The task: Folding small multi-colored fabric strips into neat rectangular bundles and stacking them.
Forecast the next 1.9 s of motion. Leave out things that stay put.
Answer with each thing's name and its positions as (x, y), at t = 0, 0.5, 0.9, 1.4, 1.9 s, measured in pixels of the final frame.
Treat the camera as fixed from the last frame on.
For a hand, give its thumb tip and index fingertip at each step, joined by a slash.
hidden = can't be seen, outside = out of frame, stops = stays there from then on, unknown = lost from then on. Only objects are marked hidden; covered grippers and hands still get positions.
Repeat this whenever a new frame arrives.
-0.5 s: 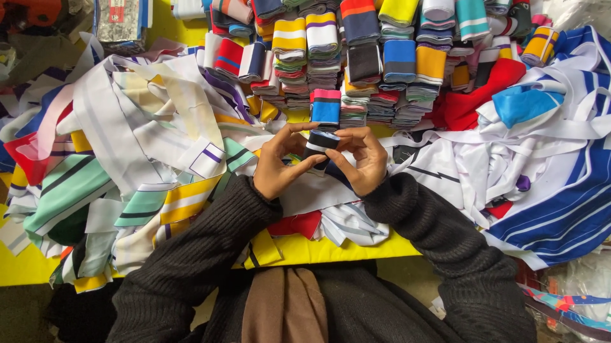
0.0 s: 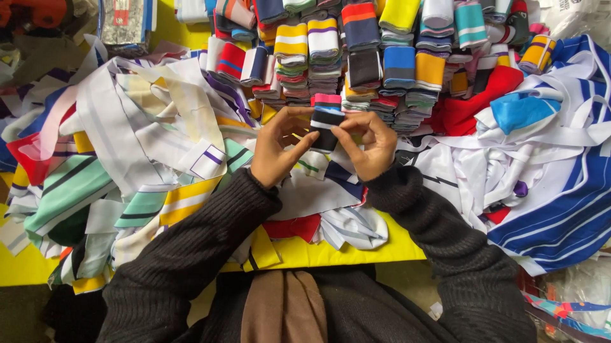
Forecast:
black fabric bundle with white stripe: (325, 130) (323, 113) (329, 105) stops
left hand: (319, 134)/(314, 108) (319, 109)/(314, 85) (320, 113)/(314, 91) (304, 151)/(303, 132) (317, 206)/(311, 181)
right hand: (333, 128)/(344, 126) (328, 113)/(330, 113) (325, 122)/(324, 120) (336, 138)/(339, 140) (329, 184)/(337, 164)

